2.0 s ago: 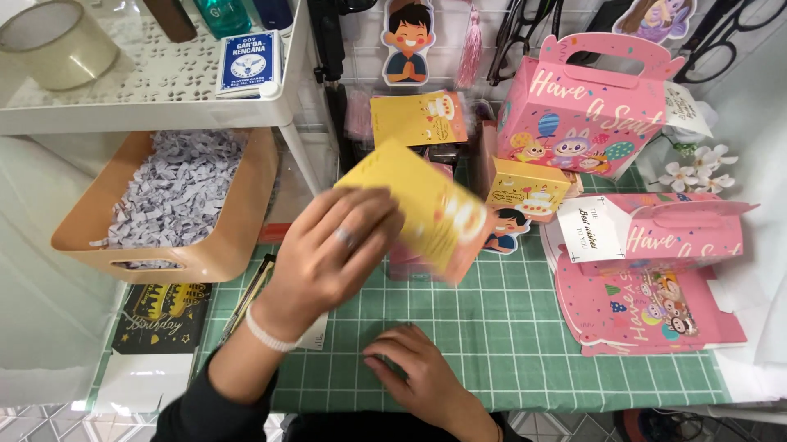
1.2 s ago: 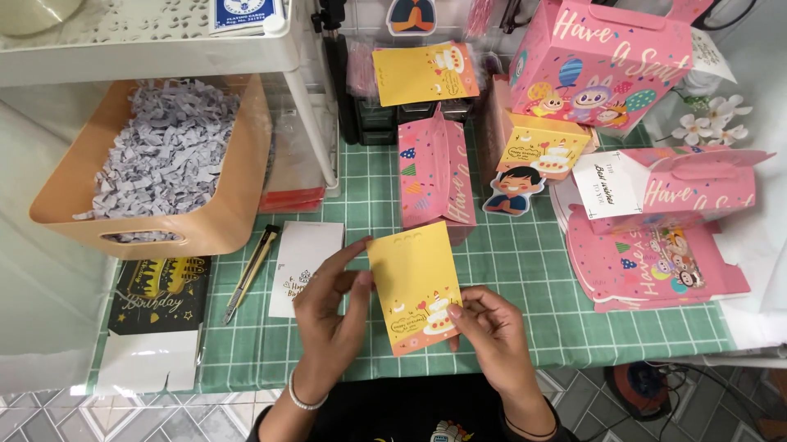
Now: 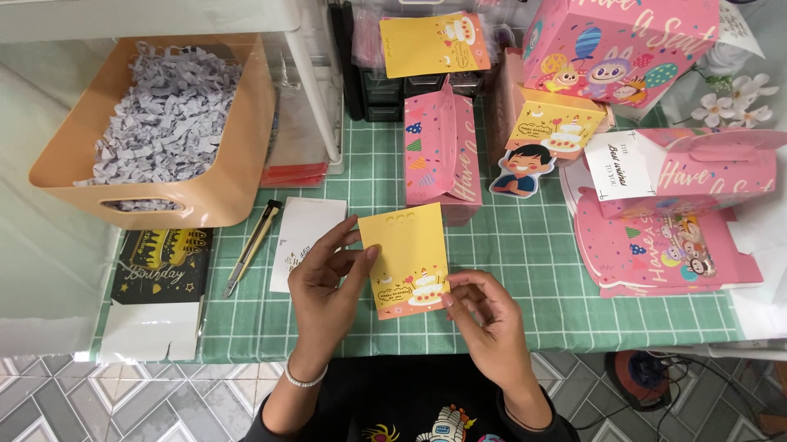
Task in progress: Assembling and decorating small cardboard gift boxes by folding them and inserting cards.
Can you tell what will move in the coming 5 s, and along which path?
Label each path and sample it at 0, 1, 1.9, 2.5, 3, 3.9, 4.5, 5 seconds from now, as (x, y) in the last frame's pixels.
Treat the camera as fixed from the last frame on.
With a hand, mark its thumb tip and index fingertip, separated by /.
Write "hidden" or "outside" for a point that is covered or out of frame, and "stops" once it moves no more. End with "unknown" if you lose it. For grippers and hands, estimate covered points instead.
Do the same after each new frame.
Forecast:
yellow birthday cake card: (405, 262) (450, 264) stops
left hand: (372, 254)/(356, 219) (402, 248)/(394, 208) (420, 294)/(414, 194) (422, 296)/(413, 196) (422, 291)/(413, 196) (425, 275)/(416, 197) (423, 269)/(411, 206) (422, 271)/(411, 213)
right hand: (445, 299)/(447, 283) (481, 276)/(482, 254) (477, 265)/(474, 247) (474, 269)/(473, 249) (473, 264)/(473, 246) (485, 262)/(477, 246) stops

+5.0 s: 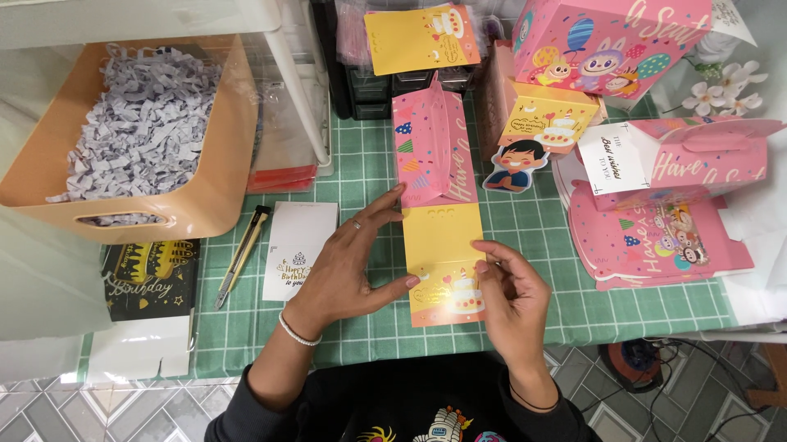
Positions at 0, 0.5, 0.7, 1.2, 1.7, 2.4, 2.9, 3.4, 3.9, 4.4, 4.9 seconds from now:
yellow birthday cake card: (444, 265) (443, 263) (443, 262) (444, 261) (491, 269) (496, 246) (491, 290) (506, 293) (530, 269) (523, 276) (519, 277)
small pink gable gift box: (434, 147) (434, 147) (434, 147) (434, 147) (436, 157) (431, 158) (415, 182) (405, 191) (398, 181) (405, 178) (401, 174)
left hand: (420, 278)/(405, 218) (418, 275)/(405, 210) (416, 274)/(407, 208) (419, 271)/(408, 207) (428, 227)/(432, 172) (429, 253)/(393, 178) (439, 276)/(341, 194) (373, 245)/(320, 165) (405, 251)/(317, 191) (464, 223)/(349, 173) (456, 213)/(351, 168)
right hand: (481, 263)/(475, 246) (480, 262)/(473, 246) (478, 263)/(472, 247) (479, 260)/(478, 243) (525, 258)/(522, 231) (473, 284)/(511, 197) (478, 343)/(481, 242) (489, 346)/(516, 254) (512, 312)/(554, 237) (501, 318)/(535, 256) (499, 315)/(531, 256)

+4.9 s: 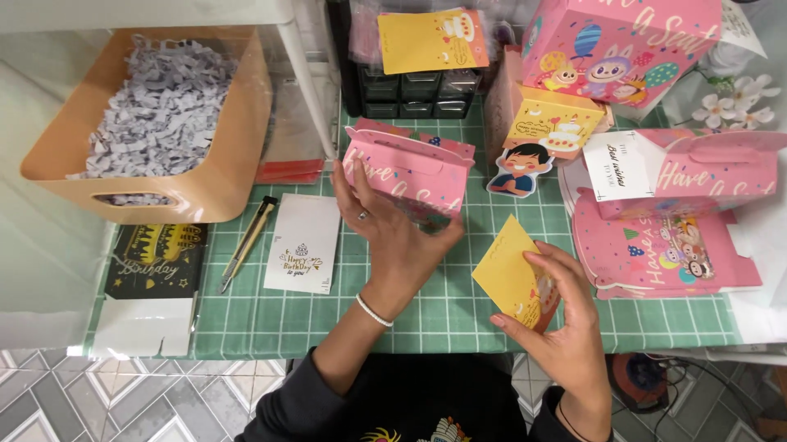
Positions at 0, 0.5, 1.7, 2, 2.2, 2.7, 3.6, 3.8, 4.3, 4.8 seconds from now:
yellow birthday cake card: (516, 277) (486, 265) (475, 255) (475, 256) (473, 255) (471, 255) (469, 255) (477, 256) (486, 267) (487, 269)
small pink gable gift box: (406, 172) (399, 192) stops
left hand: (458, 212)/(356, 161) (422, 253)/(343, 169) (424, 255)/(343, 173) (425, 257)/(344, 173) (423, 257)/(346, 172) (425, 255)/(345, 173) (426, 259)/(348, 175) (425, 260)/(349, 174) (429, 262)/(324, 173) (428, 267)/(334, 179)
right hand: (495, 315)/(529, 257) (468, 312)/(494, 252) (456, 290)/(482, 240) (456, 285)/(481, 238) (450, 289)/(475, 241) (454, 283)/(472, 239) (442, 282)/(465, 237) (451, 302)/(522, 219) (511, 294)/(499, 298) (492, 280)/(486, 279)

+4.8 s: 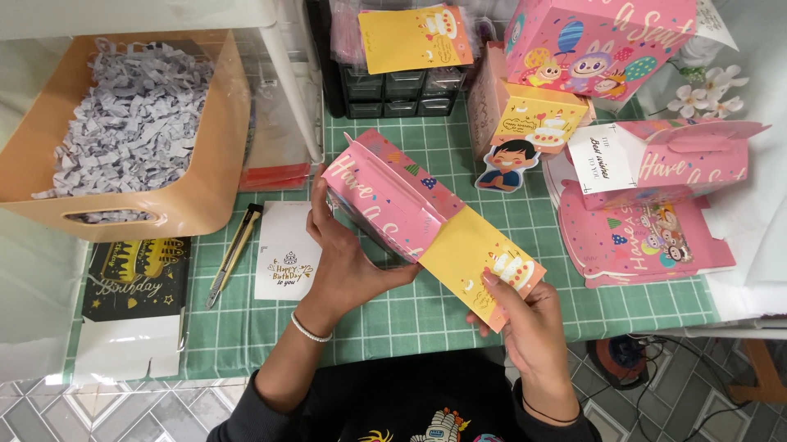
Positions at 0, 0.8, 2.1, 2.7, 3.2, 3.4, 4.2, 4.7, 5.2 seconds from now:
yellow birthday cake card: (481, 265) (469, 255) (425, 258) (423, 239) (408, 227) stops
small pink gable gift box: (391, 196) (399, 202) (431, 182) (416, 164) (396, 152) stops
white Happy Birthday card: (288, 250) (288, 250) (288, 250) (288, 250) (288, 250) (290, 242) (304, 240) (293, 268) (365, 297)
left hand: (423, 267)/(323, 183) (426, 275)/(343, 185) (406, 265)/(395, 194) (394, 246)/(379, 196) (373, 242)/(362, 203) (329, 239)/(307, 214) (333, 271)/(272, 226) (335, 301)/(247, 245) (366, 322)/(330, 282)
right hand: (487, 276)/(480, 275) (465, 258)/(456, 261) (468, 262)/(462, 225) (464, 236)/(452, 200) (439, 239)/(427, 189) (441, 244)/(439, 199) (439, 266)/(447, 231) (448, 300)/(445, 295) (397, 306)/(387, 300)

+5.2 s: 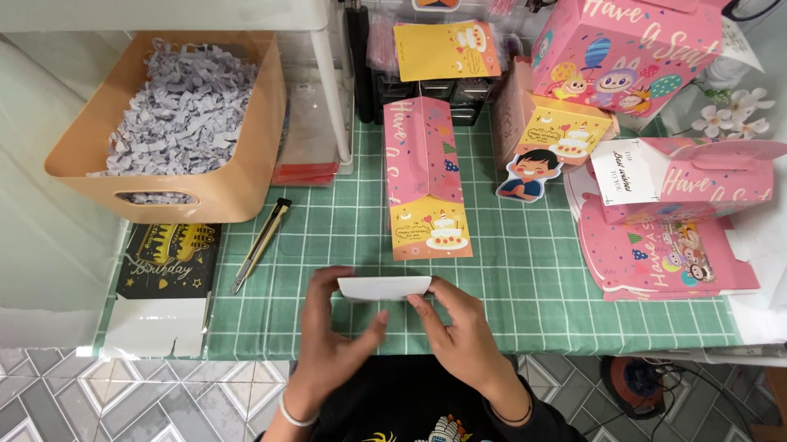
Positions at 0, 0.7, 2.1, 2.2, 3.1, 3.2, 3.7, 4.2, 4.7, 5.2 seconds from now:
white Happy Birthday card: (384, 287) (326, 334) (305, 323) (313, 317) (373, 282) (374, 280) (374, 274) (341, 273) (173, 291) (163, 247)
left hand: (382, 314)/(350, 272) (325, 330)/(339, 325) (329, 351)/(313, 283) (340, 343)/(318, 268) (336, 290)/(326, 258) (339, 290)/(327, 253) (340, 305)/(328, 272) (341, 312)/(326, 291) (177, 326)/(133, 320) (186, 272)/(172, 263)
right hand: (414, 299)/(404, 293) (358, 379)/(374, 313) (362, 327)/(359, 287) (365, 322)/(360, 297) (417, 288)/(418, 265) (418, 284)/(413, 266) (425, 281)/(421, 265) (391, 291)/(396, 277) (369, 308)/(368, 297) (367, 312)/(366, 306)

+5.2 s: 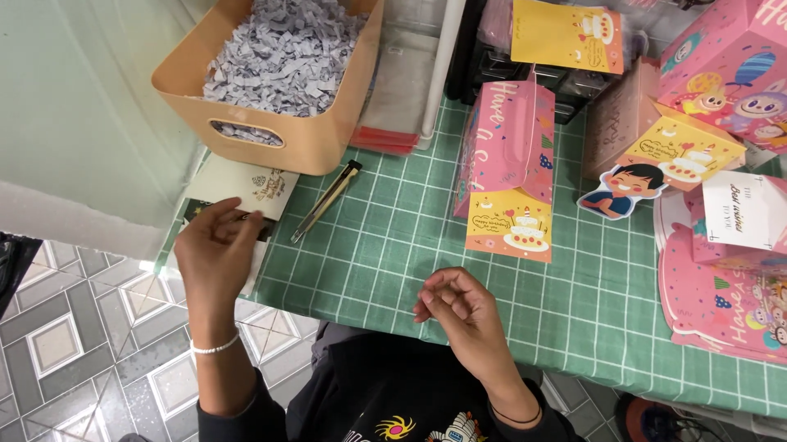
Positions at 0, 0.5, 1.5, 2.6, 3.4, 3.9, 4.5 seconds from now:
white Happy Birthday card: (242, 187) (250, 176) (258, 173) stops
left hand: (257, 215)/(245, 204) (283, 205)/(253, 181) (446, 222)/(468, 171) (486, 261)/(475, 175) (480, 256)/(477, 176) (484, 263)/(475, 171) (468, 244)/(466, 168)
right hand: (425, 295)/(425, 290) (422, 298)/(423, 294) (566, 240)/(563, 191) (522, 264)/(550, 192) (521, 262)/(548, 192) (516, 269)/(550, 192) (508, 274)/(563, 191)

